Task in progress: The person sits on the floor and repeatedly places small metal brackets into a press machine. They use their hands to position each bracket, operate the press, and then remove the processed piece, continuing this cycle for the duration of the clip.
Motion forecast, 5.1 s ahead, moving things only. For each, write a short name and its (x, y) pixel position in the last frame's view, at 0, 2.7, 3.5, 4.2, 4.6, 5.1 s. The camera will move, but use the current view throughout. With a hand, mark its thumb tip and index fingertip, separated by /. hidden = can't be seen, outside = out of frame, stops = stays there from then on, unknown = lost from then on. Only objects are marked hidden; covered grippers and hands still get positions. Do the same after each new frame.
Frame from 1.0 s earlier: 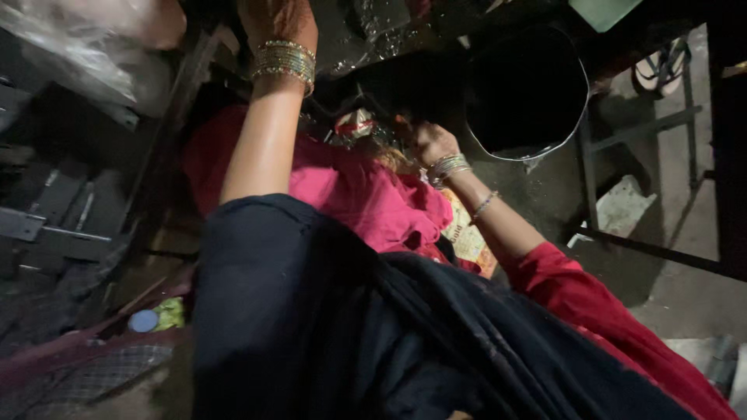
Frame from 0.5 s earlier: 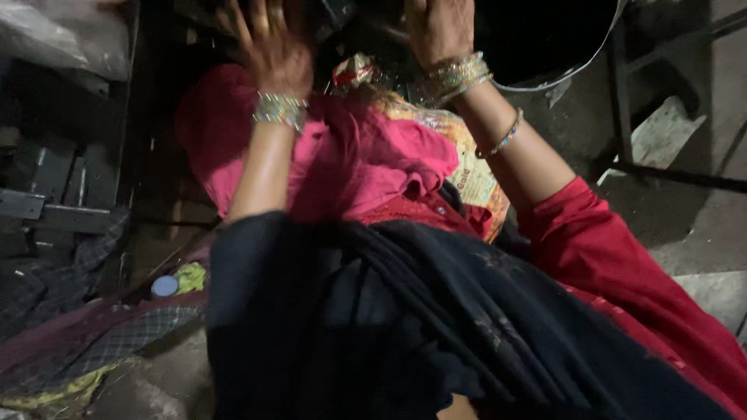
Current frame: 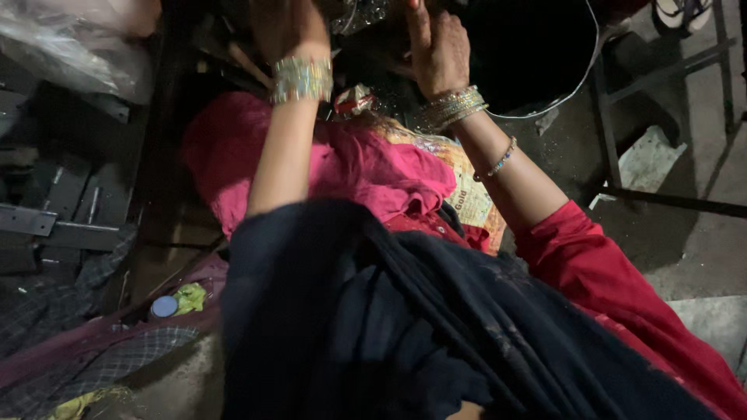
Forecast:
bent metal press lever: (397, 68) (376, 44) (380, 63) (379, 19) (385, 25) (361, 37)
grey metal hinge bracket: hidden hidden hidden (0, 46) (89, 112) (302, 16)
right hand: (412, 7)/(423, 9) (395, 63)/(399, 54) (403, 75)/(393, 57) outside outside (364, 24)/(396, 18)

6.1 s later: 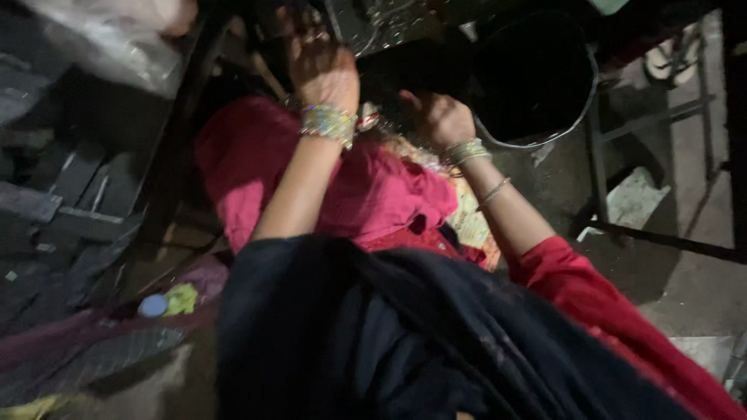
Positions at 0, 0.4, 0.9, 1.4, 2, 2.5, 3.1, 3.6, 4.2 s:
bent metal press lever: (397, 93) (401, 82) (398, 102) (395, 93) (393, 92) (391, 91) (366, 57) (395, 97) (388, 70)
grey metal hinge bracket: (323, 21) (314, 22) (320, 25) (314, 10) (311, 3) outside outside (313, 2) outside
left hand: (340, 47)/(329, 39) (335, 52)/(319, 38) (337, 49)/(326, 27) (327, 13)/outside (325, 29)/(313, 17) (332, 25)/(315, 6) (328, 16)/outside (327, 15)/outside outside
right hand: (407, 104)/(412, 101) (403, 82)/(417, 97) (407, 107)/(414, 99) (409, 99)/(400, 76) (398, 100)/(416, 111) (398, 112)/(418, 117) (371, 57)/(416, 71) (416, 115)/(405, 97) (406, 90)/(410, 80)

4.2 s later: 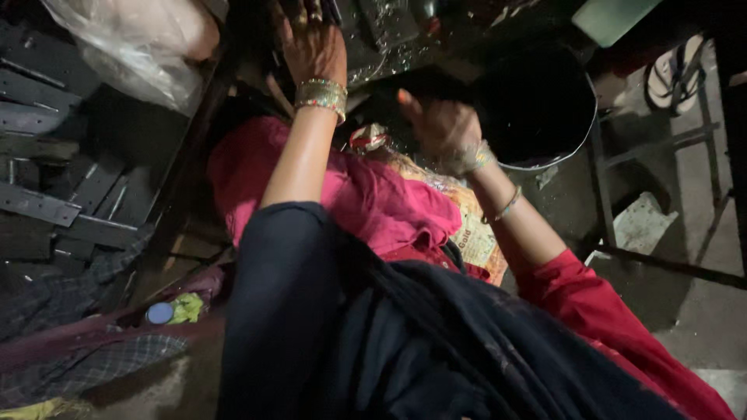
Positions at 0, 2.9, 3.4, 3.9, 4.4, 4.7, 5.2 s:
bent metal press lever: (394, 93) (376, 75) (381, 82) (384, 78) (398, 82) (398, 68) (414, 111)
right hand: (412, 113)/(416, 104) (399, 86)/(423, 92) (393, 96)/(424, 96) (420, 104)/(430, 97) (415, 107)/(438, 107) (414, 85)/(441, 81) (441, 119)/(444, 110)

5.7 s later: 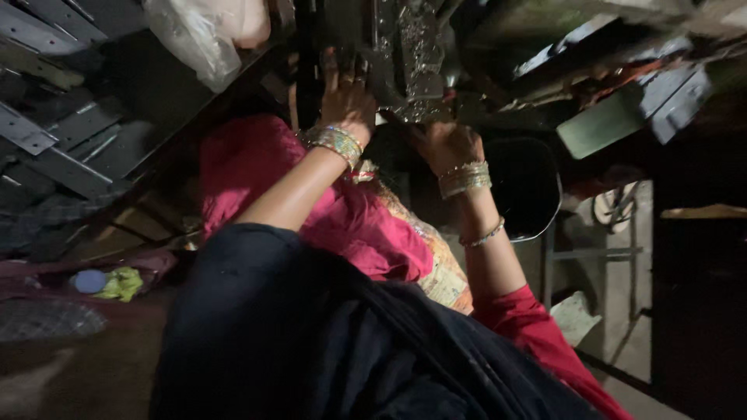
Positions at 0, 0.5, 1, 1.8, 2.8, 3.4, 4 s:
bent metal press lever: (399, 123) (403, 129) (406, 130) (406, 151) (399, 146) (395, 130) (404, 133)
grey metal hinge bracket: (356, 56) (350, 54) (374, 41) (364, 57) (362, 67) (360, 68) (360, 53)
left hand: (371, 86)/(372, 65) (372, 95)/(366, 72) (400, 65)/(408, 39) (371, 80)/(367, 66) (374, 107)/(363, 95) (371, 107)/(363, 105) (378, 80)/(367, 69)
right hand: (410, 135)/(433, 133) (413, 132)/(427, 140) (406, 133)/(427, 141) (405, 163)/(423, 165) (409, 167)/(422, 170) (409, 145)/(430, 147) (415, 153)/(415, 147)

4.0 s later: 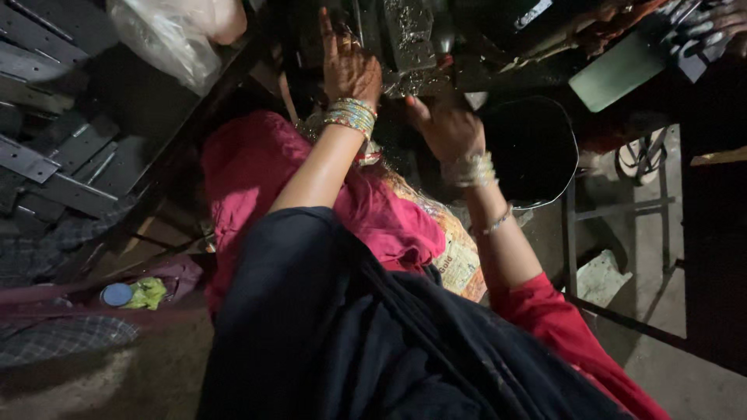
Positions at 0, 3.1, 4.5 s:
right hand: (418, 125)/(418, 118) (436, 88)/(440, 93) (419, 131)/(434, 125)

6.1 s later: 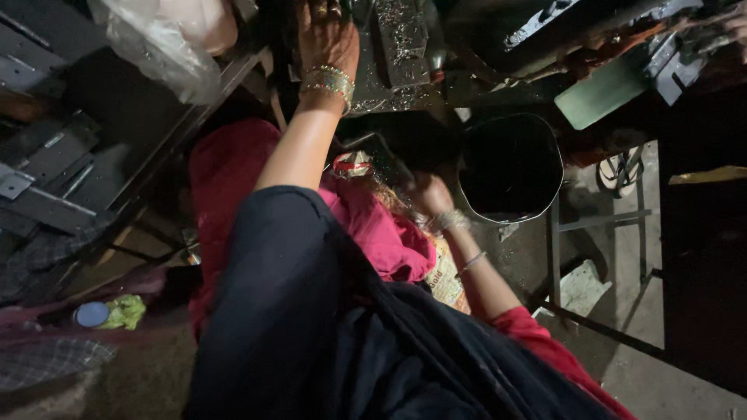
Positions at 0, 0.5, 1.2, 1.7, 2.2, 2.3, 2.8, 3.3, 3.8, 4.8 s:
bent metal press lever: (394, 161) (411, 136) (415, 135) (398, 168) (396, 163) (395, 157) (389, 155) (394, 151) (393, 161) (404, 120)
grey metal hinge bracket: (341, 12) (324, 64) (343, 33) (345, 49) (342, 51) (340, 57) (343, 48) (338, 14) (334, 18) hidden
left hand: (351, 19)/(343, 2) (356, 126)/(350, 89) (364, 70)/(360, 65) (354, 81)/(350, 58) (356, 73)/(345, 63) (352, 78)/(345, 55) (349, 47)/(340, 29) (341, 27)/outside (345, 53)/(336, 31) (9, 64)/outside
right hand: (406, 172)/(417, 169) (428, 92)/(441, 103) (436, 92)/(442, 106) (409, 155)/(418, 159) (405, 165)/(411, 153) (401, 169)/(409, 171) (403, 172)/(407, 164) (401, 166)/(412, 172) (402, 172)/(411, 168) (429, 110)/(431, 118)

